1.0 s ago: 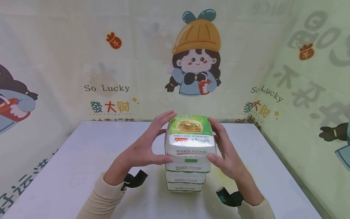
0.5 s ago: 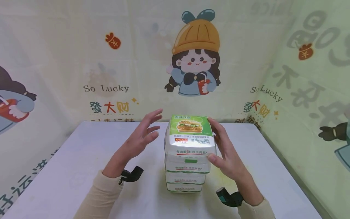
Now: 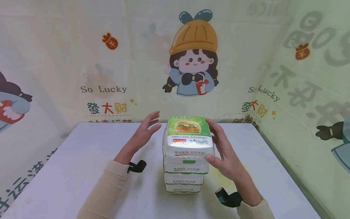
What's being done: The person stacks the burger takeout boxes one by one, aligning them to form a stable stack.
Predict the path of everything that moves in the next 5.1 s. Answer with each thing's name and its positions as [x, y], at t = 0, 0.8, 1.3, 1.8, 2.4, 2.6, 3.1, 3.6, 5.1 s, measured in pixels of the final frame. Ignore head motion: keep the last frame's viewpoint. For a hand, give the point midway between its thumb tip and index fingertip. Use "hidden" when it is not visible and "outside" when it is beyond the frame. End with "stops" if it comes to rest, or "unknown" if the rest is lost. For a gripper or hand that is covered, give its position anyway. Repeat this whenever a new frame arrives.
left hand: [159, 118] [177, 130] unknown

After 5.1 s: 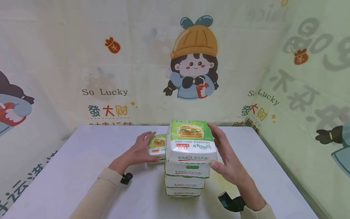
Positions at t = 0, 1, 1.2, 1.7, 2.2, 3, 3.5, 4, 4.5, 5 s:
green and white burger box: [159, 148] [157, 147] [156, 146] [152, 137] [149, 130] [147, 120] [149, 109] [150, 103] [162, 107] [174, 115]
left hand: [157, 147] [151, 145] [149, 144] [145, 137] [141, 131] [135, 117] [135, 105] [135, 99] [146, 103] [159, 110]

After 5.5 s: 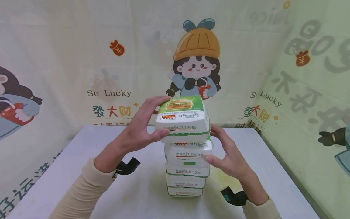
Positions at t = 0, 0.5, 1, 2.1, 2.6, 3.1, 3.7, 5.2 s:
green and white burger box: [189, 149] [189, 150] [190, 151] [190, 154] [192, 151] [191, 153] [192, 156] [194, 151]
green and white burger box: [183, 119] [187, 120] [189, 120] [193, 122] [194, 120] [195, 121] [196, 123] [201, 120]
left hand: [170, 114] [176, 113] [177, 114] [180, 118] [179, 117] [179, 118] [177, 121] [180, 118]
right hand: [205, 141] [205, 138] [206, 140] [205, 144] [208, 143] [206, 146] [205, 151] [205, 147]

